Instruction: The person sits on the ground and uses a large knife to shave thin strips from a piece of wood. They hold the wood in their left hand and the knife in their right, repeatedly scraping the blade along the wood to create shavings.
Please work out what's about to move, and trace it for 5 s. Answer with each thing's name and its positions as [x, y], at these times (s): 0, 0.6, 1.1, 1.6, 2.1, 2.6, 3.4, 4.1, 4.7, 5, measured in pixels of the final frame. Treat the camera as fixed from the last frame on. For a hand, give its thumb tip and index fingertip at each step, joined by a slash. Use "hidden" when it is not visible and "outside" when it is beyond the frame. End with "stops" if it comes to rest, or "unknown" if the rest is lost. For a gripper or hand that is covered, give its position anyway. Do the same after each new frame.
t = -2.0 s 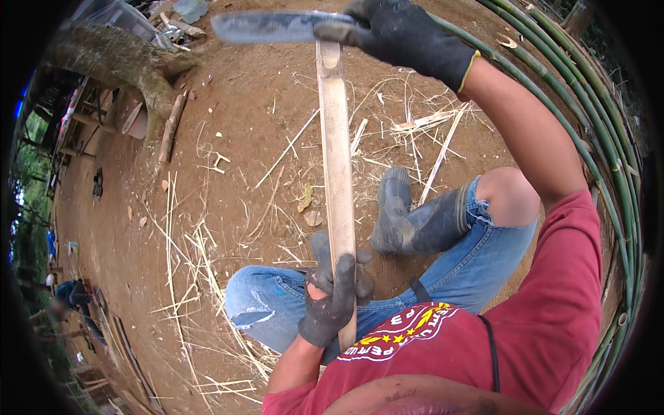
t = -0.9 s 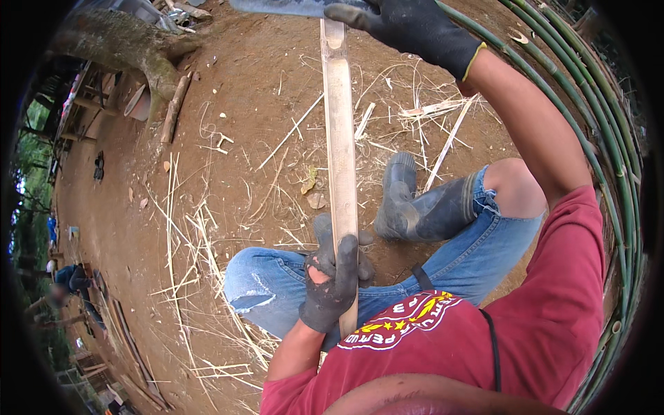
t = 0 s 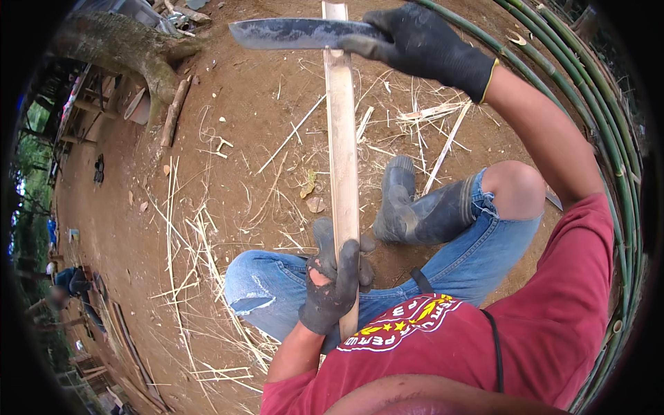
large machete with wooden handle: [322, 34] [321, 8] [316, 83] [304, 72] [298, 123] [466, 91] [312, 31] [309, 32] [307, 92] [300, 95]
long split bamboo strip: [343, 169] [342, 165] [343, 167] [334, 172] [328, 178] [327, 173] [336, 169] [329, 162] [325, 168] [329, 169]
left hand: [351, 241]/[366, 241] [349, 243]/[364, 249] [348, 241]/[363, 247] [345, 238]/[360, 244] [339, 236]/[357, 242] [339, 241]/[358, 244] [346, 243]/[363, 247] [343, 246]/[361, 248] stops
right hand: [352, 38]/[381, 34] [347, 29]/[382, 30] [337, 70]/[355, 53] [337, 107]/[347, 91] [337, 137]/[352, 110] [341, 21]/[366, 18] [343, 55]/[370, 46] [332, 57]/[356, 38] [329, 84]/[355, 69] [327, 98]/[346, 77]

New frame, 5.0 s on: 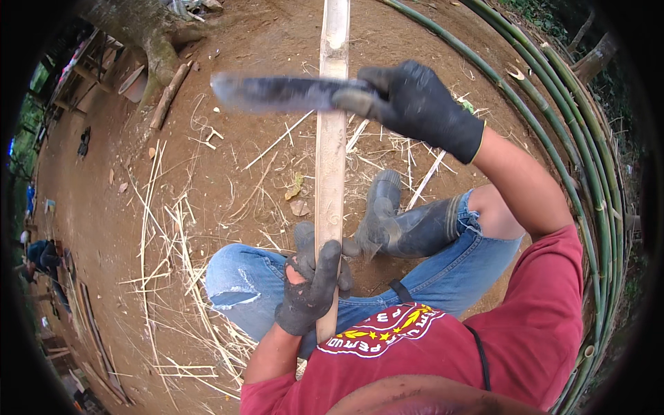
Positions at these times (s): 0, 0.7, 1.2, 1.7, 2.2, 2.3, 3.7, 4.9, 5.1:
large machete with wooden handle: [316, 94] [357, 17] [332, 67] [357, 17] [366, 5] [331, 72] [371, 37] [331, 72] [344, 9]
long split bamboo strip: [331, 171] [362, 169] [348, 165] [354, 171] [357, 163] [348, 167] [357, 177] [344, 170] [342, 171]
left hand: [335, 244]/[352, 250] [351, 250]/[368, 256] [347, 248]/[359, 252] [346, 250]/[358, 255] [347, 248]/[362, 258] [344, 246]/[359, 256] [350, 250]/[363, 259] [343, 243]/[357, 254] [342, 248]/[355, 256]
right hand: [344, 101]/[361, 85] [371, 28]/[399, 52] [354, 68]/[385, 74] [360, 47]/[385, 59] [371, 32]/[393, 47] [354, 70]/[383, 71] [381, 47]/[404, 71] [348, 95]/[377, 89] [358, 38]/[385, 51]

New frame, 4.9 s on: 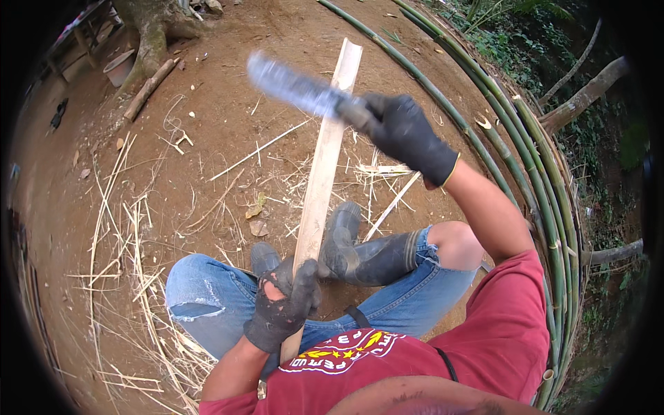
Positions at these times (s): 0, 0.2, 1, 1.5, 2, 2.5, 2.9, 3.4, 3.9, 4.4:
large machete with wooden handle: [322, 100] [348, 42] [330, 59] [362, 80] [413, 161] [429, 123] [440, 95] [394, 59] [360, 121] [311, 149]
long split bamboo strip: [317, 195] [315, 196] [315, 201] [325, 211] [292, 217] [291, 215] [282, 209] [295, 218] [287, 218] [297, 215]
left hand: [311, 264]/[321, 276] [309, 269]/[319, 278] [308, 265]/[318, 277] [315, 274]/[323, 281] [298, 249]/[306, 259] [305, 253]/[294, 237] [299, 275]/[291, 243] [316, 188]/[318, 165] [299, 209]/[301, 211] [305, 216]/[307, 219]
right hand: [335, 124]/[359, 123] [355, 73]/[373, 89] [336, 97]/[357, 93] [359, 100]/[377, 105] [393, 70]/[394, 106] unknown

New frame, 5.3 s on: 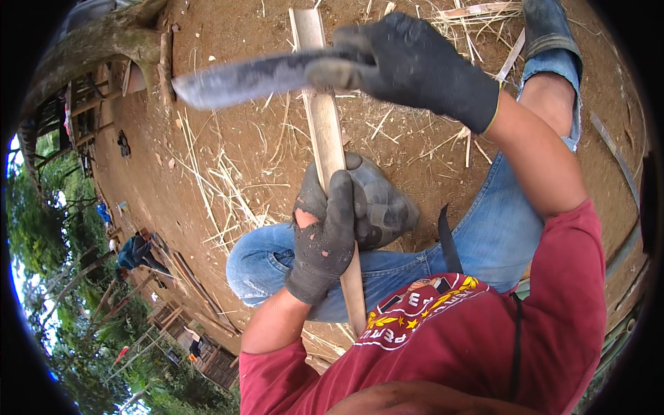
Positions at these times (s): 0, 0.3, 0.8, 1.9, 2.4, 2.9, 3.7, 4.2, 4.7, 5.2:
large machete with wooden handle: [290, 73] [283, 56] [285, 108] [319, 20] [317, 53] [303, 16] [363, 45] outside outside [317, 54]
long split bamboo strip: [332, 168] [330, 162] [332, 167] [343, 161] [357, 170] [339, 160] [366, 187] [378, 192] [363, 190] [346, 201]
left hand: [344, 173]/[354, 161] [344, 172]/[355, 160] [346, 168]/[354, 158] [347, 162]/[364, 162] [352, 152]/[359, 143] [347, 145]/[359, 144] [388, 156]/[398, 150] [396, 168]/[409, 158] [375, 175]/[395, 163] [367, 186]/[390, 168]
right hand: [322, 82]/[342, 55] [319, 59]/[337, 38] [339, 82]/[326, 65] [339, 46]/[375, 43] [331, 45]/[368, 53] [325, 40]/[359, 37] [389, 61]/[421, 54] [381, 20]/[414, 18] [351, 23]/[404, 15] [350, 61]/[409, 45]

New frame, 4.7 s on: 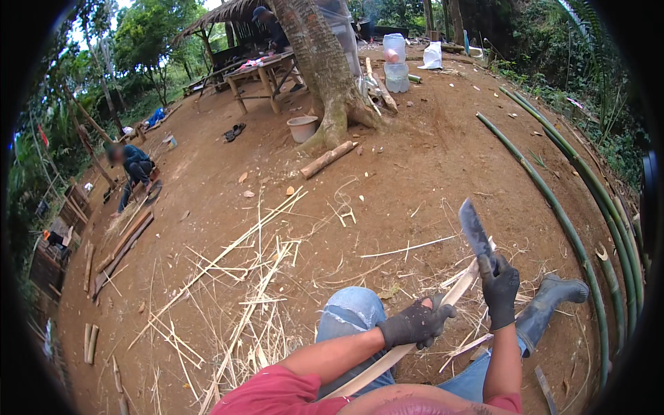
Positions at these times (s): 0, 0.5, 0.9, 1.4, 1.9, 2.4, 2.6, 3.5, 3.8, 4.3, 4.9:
large machete with wooden handle: [479, 242] [460, 263] [460, 261] [482, 239] [497, 237] [467, 253] [479, 239] [482, 239] [478, 225] [484, 214] [471, 210]
long split bamboo strip: [434, 316] [430, 313] [428, 314] [434, 313] [439, 320] [434, 313] [435, 315] [434, 315] [435, 308] [434, 306] [433, 301]
right hand: [476, 263]/[486, 272] [470, 272]/[482, 281] [466, 273]/[480, 280] [480, 259]/[490, 271] [493, 258]/[501, 271] [473, 265]/[485, 274] [479, 257]/[488, 269] [484, 254]/[492, 260] [476, 252]/[486, 253] [487, 234]/[495, 246] [469, 239]/[481, 240]

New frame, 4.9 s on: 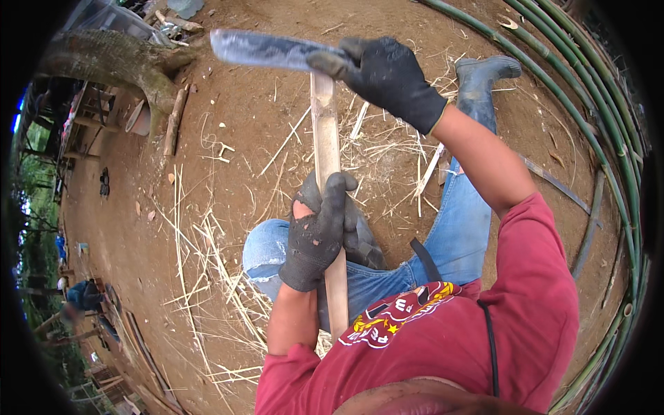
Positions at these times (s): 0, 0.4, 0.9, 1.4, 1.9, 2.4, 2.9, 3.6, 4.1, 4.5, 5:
large machete with wooden handle: [295, 54] [303, 61] [290, 94] [280, 72] [288, 45] [287, 66] [284, 114] [267, 54] [261, 113] [263, 37] [252, 104]
long split bamboo strip: [329, 187] [336, 191] [326, 187] [319, 184] [319, 183] [319, 185] [322, 189] [314, 187] [307, 183] stops
left hand: [341, 175]/[352, 187] [346, 179]/[357, 190] [337, 174]/[348, 185] [330, 173]/[344, 184] [328, 173]/[342, 184] [324, 171]/[340, 180] [329, 171]/[341, 179] [324, 179]/[338, 188] [320, 176]/[329, 184] [319, 179]/[320, 174] [314, 179]/[307, 161]
right hand: [315, 86]/[340, 73] [322, 76]/[357, 68] [312, 88]/[338, 78] [300, 89]/[329, 79] [303, 77]/[330, 73] [306, 90]/[328, 87] [306, 105]/[329, 91] [300, 102]/[313, 68] [308, 95]/[308, 77] [298, 59]/[277, 45] [284, 83]/[306, 69]

